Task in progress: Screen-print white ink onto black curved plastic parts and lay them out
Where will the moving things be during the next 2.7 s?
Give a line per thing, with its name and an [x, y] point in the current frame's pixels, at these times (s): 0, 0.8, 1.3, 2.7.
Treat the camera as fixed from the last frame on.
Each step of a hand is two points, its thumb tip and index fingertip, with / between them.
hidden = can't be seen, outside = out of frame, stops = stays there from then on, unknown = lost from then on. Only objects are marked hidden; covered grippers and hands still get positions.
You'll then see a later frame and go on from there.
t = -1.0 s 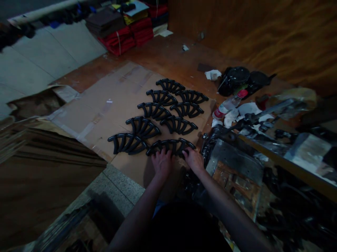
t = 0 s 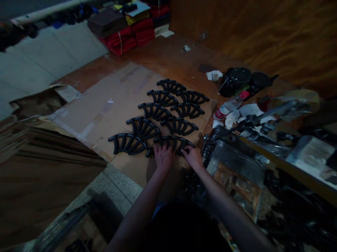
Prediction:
aluminium screen-printing frame: [298, 160] [298, 160] [298, 160] [229, 187]
black curved plastic part: [150, 152] [152, 156] [171, 175] [182, 192]
left hand: [174, 152]/[172, 149] [161, 165]/[160, 164] [173, 186]/[170, 175] [219, 194]/[209, 173]
right hand: [182, 150]/[184, 149] [213, 170]/[208, 165] [287, 232]/[278, 225] [276, 187]/[281, 172]

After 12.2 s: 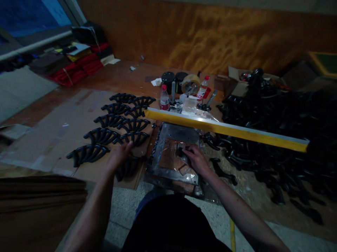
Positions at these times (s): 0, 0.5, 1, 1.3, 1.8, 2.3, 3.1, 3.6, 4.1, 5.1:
aluminium screen-printing frame: [213, 127] [190, 155] [184, 154] [184, 154] [189, 155] [214, 124] stops
small ink squeegee: hidden [197, 127] [179, 152] [179, 151] [187, 127] hidden hidden hidden hidden hidden
black curved plastic part: [183, 153] hidden hidden hidden hidden [181, 151] [106, 173] hidden hidden hidden
bunch of black curved plastic parts: hidden hidden hidden hidden hidden hidden [125, 166] [122, 165] [92, 157] [70, 152]
black curved plastic part: hidden hidden hidden hidden hidden hidden [216, 157] [178, 152] stops
left hand: [132, 144]/[132, 150] [155, 144]/[160, 144] [161, 156]/[160, 150] [162, 156]/[161, 151] [155, 142]/[160, 142] [163, 130]/[169, 132] [114, 170]/[113, 175] [134, 172]/[126, 165] [82, 165]/[98, 157] [55, 168]/[81, 152]
right hand: [189, 155]/[184, 150] [208, 144]/[210, 144] [184, 154]/[181, 153] [184, 156]/[181, 155] [199, 121]/[200, 113] [185, 154]/[187, 152] [213, 161]/[215, 159] [186, 154]/[179, 150] [185, 156]/[180, 151] [185, 156]/[182, 152]

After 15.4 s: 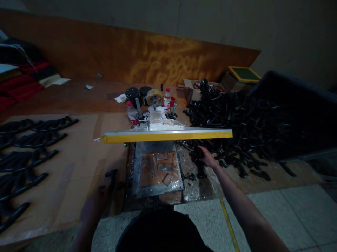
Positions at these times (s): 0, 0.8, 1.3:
aluminium screen-printing frame: [166, 134] [166, 134] [172, 140]
black curved plastic part: [199, 152] [179, 150] [158, 164]
left hand: [108, 185]/[107, 189] [113, 166]/[114, 169] [122, 137]/[133, 136]
right hand: [200, 159]/[197, 147] [178, 153]/[180, 145] [165, 165]/[159, 161]

